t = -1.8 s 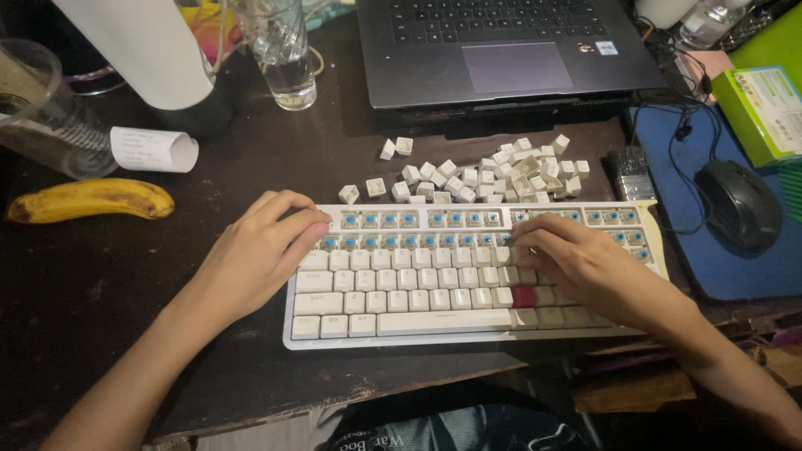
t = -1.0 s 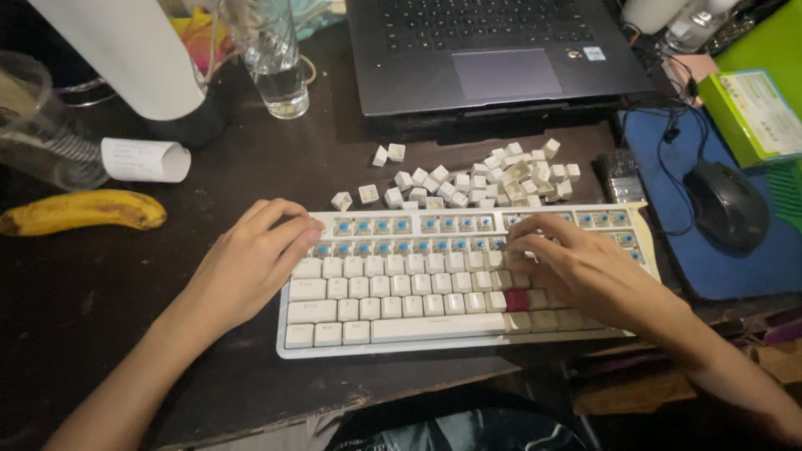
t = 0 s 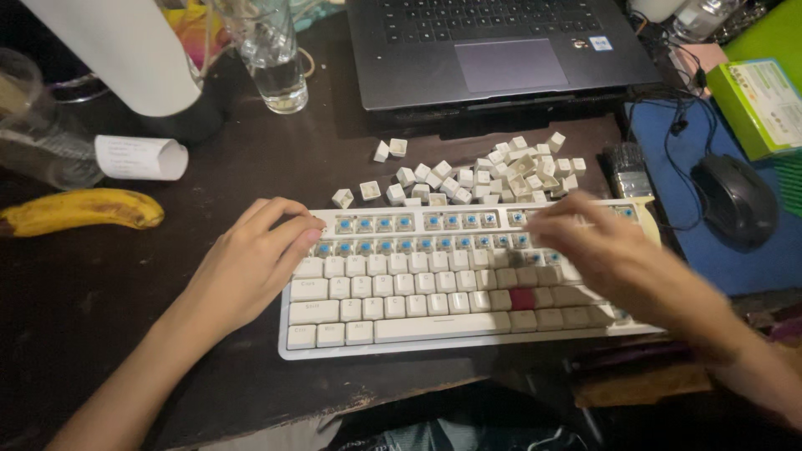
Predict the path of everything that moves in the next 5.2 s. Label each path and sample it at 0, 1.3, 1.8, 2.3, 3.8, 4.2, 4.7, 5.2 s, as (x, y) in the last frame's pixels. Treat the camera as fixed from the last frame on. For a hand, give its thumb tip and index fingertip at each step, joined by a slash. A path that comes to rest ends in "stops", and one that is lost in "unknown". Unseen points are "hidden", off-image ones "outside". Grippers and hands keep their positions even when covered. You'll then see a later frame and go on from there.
white keycap: (500, 258) (500, 258) (501, 260) (502, 240) hidden hidden hidden hidden
right hand: (551, 253)/(527, 230) (507, 278)/(493, 248) (505, 274)/(498, 255) (523, 250)/(510, 228) (486, 279)/(479, 257) (480, 278)/(477, 255) (481, 280)/(479, 253) (486, 278)/(462, 249)

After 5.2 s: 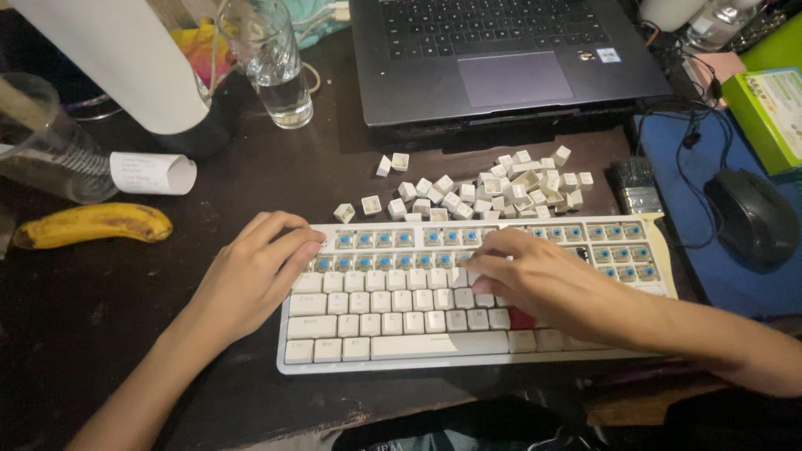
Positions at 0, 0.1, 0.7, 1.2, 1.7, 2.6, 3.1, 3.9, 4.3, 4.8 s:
white keycap: (476, 276) (475, 276) (476, 275) (478, 277) (476, 276) (497, 191) hidden hidden hidden hidden
right hand: (485, 293)/(462, 264) (487, 291)/(467, 263) (502, 294)/(480, 259) (481, 301)/(474, 263) (486, 291)/(476, 265) (494, 209)/(484, 190) (476, 290)/(462, 271) (481, 282)/(464, 271) (496, 241)/(477, 230) (463, 302)/(454, 271)

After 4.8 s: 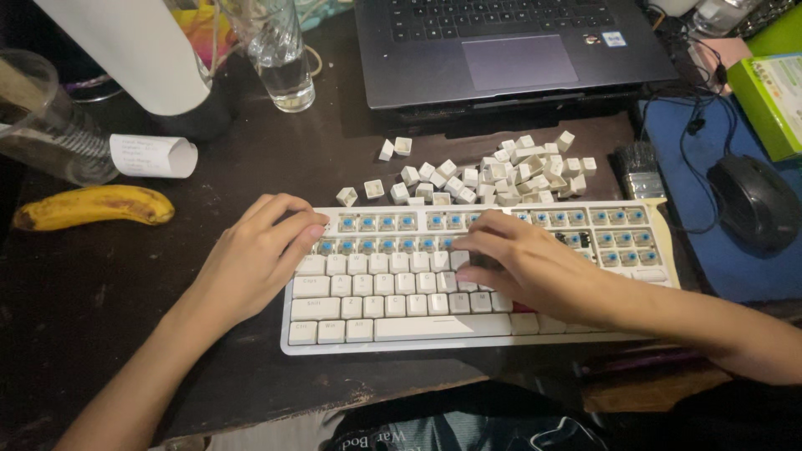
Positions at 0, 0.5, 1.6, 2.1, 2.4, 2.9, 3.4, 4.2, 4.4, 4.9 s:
white keycap: (440, 261) (440, 261) (440, 261) (437, 260) (438, 260) (438, 259) (438, 259) (428, 246) (451, 234) hidden
left hand: (318, 232)/(319, 225) (317, 232)/(318, 226) (314, 232)/(317, 224) (317, 233)/(318, 225) (317, 233)/(318, 225) (318, 233)/(318, 225) (319, 234)/(319, 225) (324, 236)/(324, 217) (387, 274)/(389, 236) (441, 283)/(436, 257)
right hand: (464, 282)/(455, 251) (462, 272)/(469, 253) (442, 287)/(431, 251) (439, 278)/(434, 250) (440, 276)/(442, 254) (441, 271)/(442, 251) (444, 280)/(433, 250) (454, 267)/(431, 237) (457, 258)/(446, 236) (482, 259)/(471, 227)

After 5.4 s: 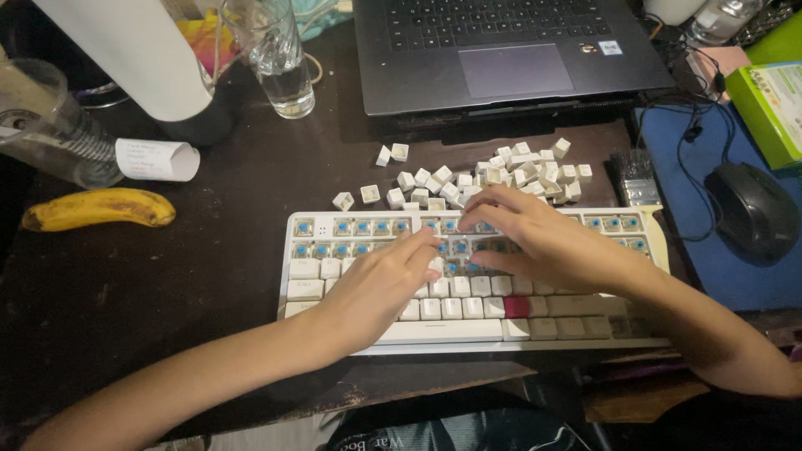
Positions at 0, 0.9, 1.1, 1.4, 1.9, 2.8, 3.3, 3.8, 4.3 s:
white keycap: (434, 266) (439, 260) (462, 214) (510, 181) hidden hidden hidden hidden hidden
left hand: (434, 278)/(430, 258) (423, 252)/(429, 244) (445, 212)/(444, 196) (403, 234)/(408, 211) (338, 220)/(344, 211) (339, 217)/(354, 215) (352, 246)/(359, 224) (376, 282)/(379, 244) (383, 295)/(380, 245)
right hand: (478, 266)/(466, 232) (461, 275)/(451, 240) (467, 225)/(467, 214) (500, 190)/(506, 177) (422, 296)/(412, 262) (420, 281)/(413, 259) (413, 286)/(406, 259) (436, 275)/(423, 257) (430, 282)/(410, 255)

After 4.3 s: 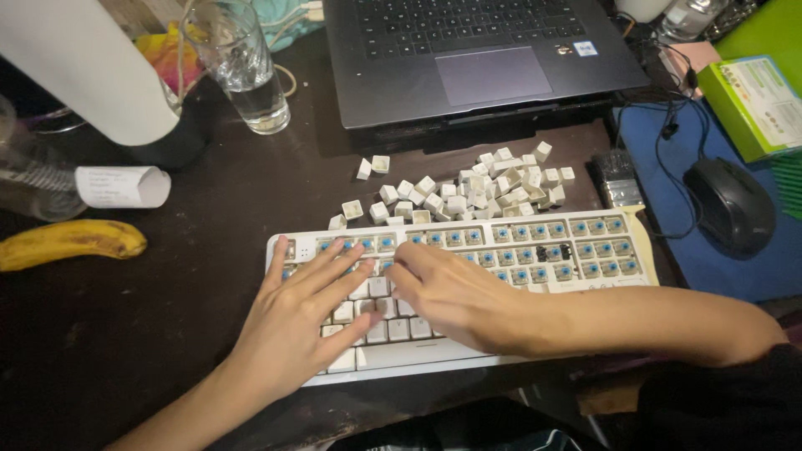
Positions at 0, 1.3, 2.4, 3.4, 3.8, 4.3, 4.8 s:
left hand: (373, 319)/(368, 266) (358, 302)/(364, 278) (357, 305)/(360, 279) (287, 242)/(301, 238) (286, 240)/(302, 238) (295, 241)/(308, 237) (325, 244)/(324, 223)
right hand: (421, 303)/(399, 275) (392, 308)/(392, 270) (456, 284)/(435, 251) (652, 233)/(640, 221) (572, 302)/(562, 268) (563, 303)/(550, 274) (568, 304)/(559, 277)

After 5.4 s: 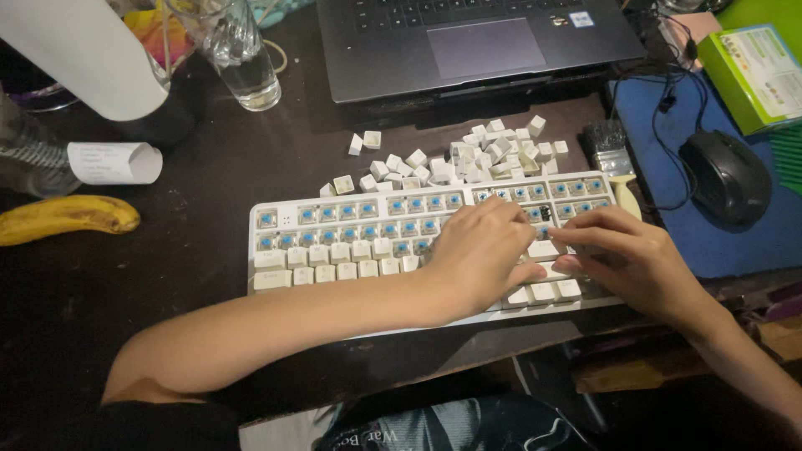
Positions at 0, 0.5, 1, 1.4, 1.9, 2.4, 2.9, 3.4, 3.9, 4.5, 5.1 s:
white keycap: (518, 257) (518, 257) (518, 257) (518, 257) (518, 257) (518, 257) (518, 257) (513, 265) (527, 150) hidden hidden
left hand: (539, 276)/(520, 249) (514, 275)/(528, 244) (541, 276)/(534, 262) (527, 273)/(537, 229) (522, 269)/(532, 228) (516, 258)/(524, 247) (424, 267)/(420, 221) (331, 233)/(328, 199) (276, 214)/(286, 195) (278, 211)/(299, 201) (271, 207)/(298, 203)
right hand: (563, 269)/(554, 234) (562, 265)/(561, 239) (564, 271)/(563, 243) (566, 265)/(561, 240) (568, 268)/(562, 241) (564, 269)/(558, 243) (546, 283)/(530, 249) (533, 279)/(519, 253) (525, 166)/(520, 138) (519, 251)/(504, 226) (497, 285)/(480, 253)

